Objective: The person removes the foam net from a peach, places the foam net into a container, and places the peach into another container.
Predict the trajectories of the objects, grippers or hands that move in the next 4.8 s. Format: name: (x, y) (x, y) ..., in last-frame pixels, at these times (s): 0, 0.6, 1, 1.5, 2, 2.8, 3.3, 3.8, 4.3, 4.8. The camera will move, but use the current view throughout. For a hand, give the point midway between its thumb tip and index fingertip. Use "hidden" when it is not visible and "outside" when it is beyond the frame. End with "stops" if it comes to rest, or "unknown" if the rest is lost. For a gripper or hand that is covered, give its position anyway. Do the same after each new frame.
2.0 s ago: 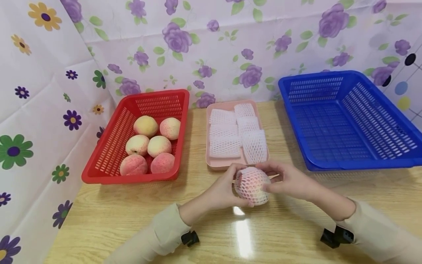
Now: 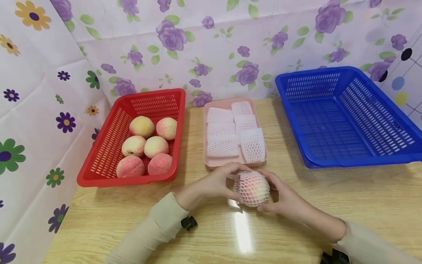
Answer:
yellow-pink peach: (253, 188) (250, 181) (245, 166) (244, 164) (244, 161) (239, 161) (237, 160) (239, 161) (235, 163) (215, 163)
white foam net: (252, 188) (250, 181) (245, 166) (244, 164) (246, 161) (244, 161) (245, 159) (249, 160) (252, 162) (249, 159)
left hand: (244, 185) (241, 177) (235, 166) (233, 164) (230, 162) (233, 162) (232, 160) (229, 159) (227, 163) (208, 162)
right hand: (254, 186) (252, 177) (249, 162) (242, 160) (244, 157) (247, 158) (251, 157) (256, 156) stops

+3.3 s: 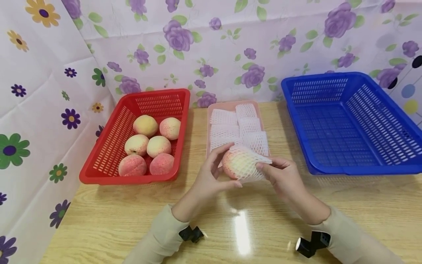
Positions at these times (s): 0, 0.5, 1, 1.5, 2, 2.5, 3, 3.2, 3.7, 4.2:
yellow-pink peach: (239, 163) (242, 164) (238, 166) (217, 165) (181, 149) (152, 139) (140, 141) (139, 145) (141, 148) (142, 151)
white foam net: (248, 163) (252, 164) (255, 166) (251, 163) (248, 134) (235, 120) (226, 123) (225, 125) (226, 130) (225, 126)
left hand: (235, 162) (232, 162) (229, 165) (210, 164) (174, 150) (147, 138) (137, 138) (136, 142) (137, 146) (139, 149)
right hand: (254, 161) (259, 159) (261, 158) (259, 157) (255, 128) (244, 114) (234, 117) (232, 120) stops

